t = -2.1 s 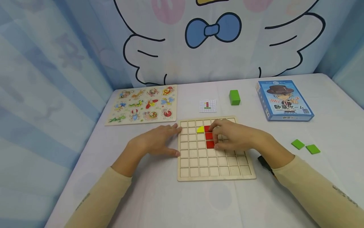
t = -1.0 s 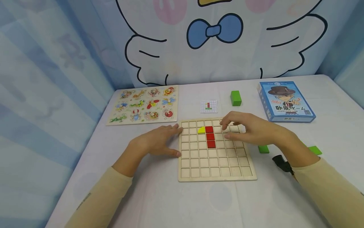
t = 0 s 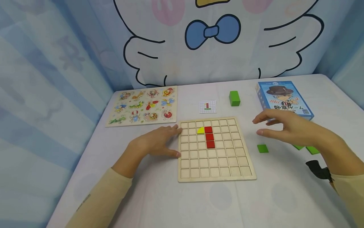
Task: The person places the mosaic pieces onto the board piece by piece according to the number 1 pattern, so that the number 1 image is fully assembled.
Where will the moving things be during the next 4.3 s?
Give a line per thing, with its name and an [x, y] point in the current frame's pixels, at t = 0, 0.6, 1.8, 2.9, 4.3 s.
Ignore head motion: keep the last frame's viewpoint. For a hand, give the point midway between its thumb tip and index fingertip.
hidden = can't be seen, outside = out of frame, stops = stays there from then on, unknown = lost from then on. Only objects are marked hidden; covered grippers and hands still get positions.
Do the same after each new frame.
green square mosaic tile: [298, 147] [298, 147] [297, 144] [279, 133] [229, 124]
right hand: [256, 129] [272, 135] [293, 144] [277, 132] [232, 125]

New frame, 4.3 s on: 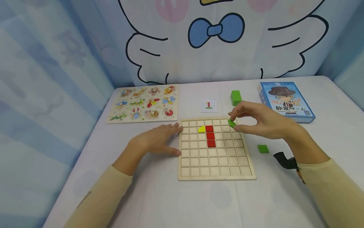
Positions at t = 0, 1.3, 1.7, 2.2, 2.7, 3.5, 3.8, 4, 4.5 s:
green square mosaic tile: [231, 124] [208, 148] [202, 152] stops
right hand: [234, 125] [207, 147] [205, 149] [204, 154] [208, 154] [203, 153] [203, 154] [205, 154] [215, 148]

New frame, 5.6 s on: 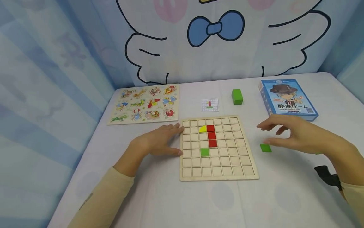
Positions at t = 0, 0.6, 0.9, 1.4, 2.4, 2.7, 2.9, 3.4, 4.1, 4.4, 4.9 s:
green square mosaic tile: [266, 148] [266, 148] [266, 148] [266, 148] [258, 134] [252, 132] [247, 132] [229, 135] [217, 147] [216, 151] [214, 151]
right hand: [261, 136] [264, 141] [265, 145] [264, 147] [257, 136] [251, 135] [245, 135] [229, 138] [217, 148] [214, 151] [214, 151]

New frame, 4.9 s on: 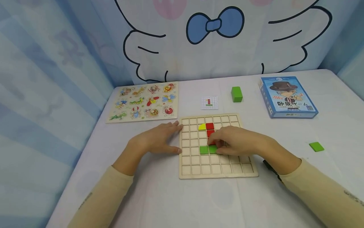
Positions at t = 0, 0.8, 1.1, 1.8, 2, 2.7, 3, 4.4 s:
right hand: [213, 150] [217, 149] [221, 145] [244, 136] [251, 135] [278, 137] [285, 139] [313, 147]

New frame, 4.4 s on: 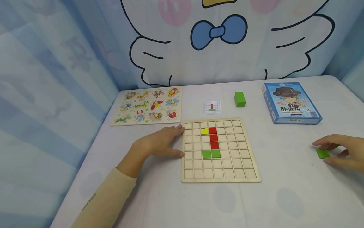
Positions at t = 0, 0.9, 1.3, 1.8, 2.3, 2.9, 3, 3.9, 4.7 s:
green square mosaic tile: [323, 153] [308, 136] [290, 133] [273, 132] [253, 135] [234, 145] [232, 147] [226, 153] [225, 153]
right hand: [317, 153] [305, 137] [289, 134] [271, 134] [253, 137] [232, 145] [230, 147] [226, 151] [226, 152]

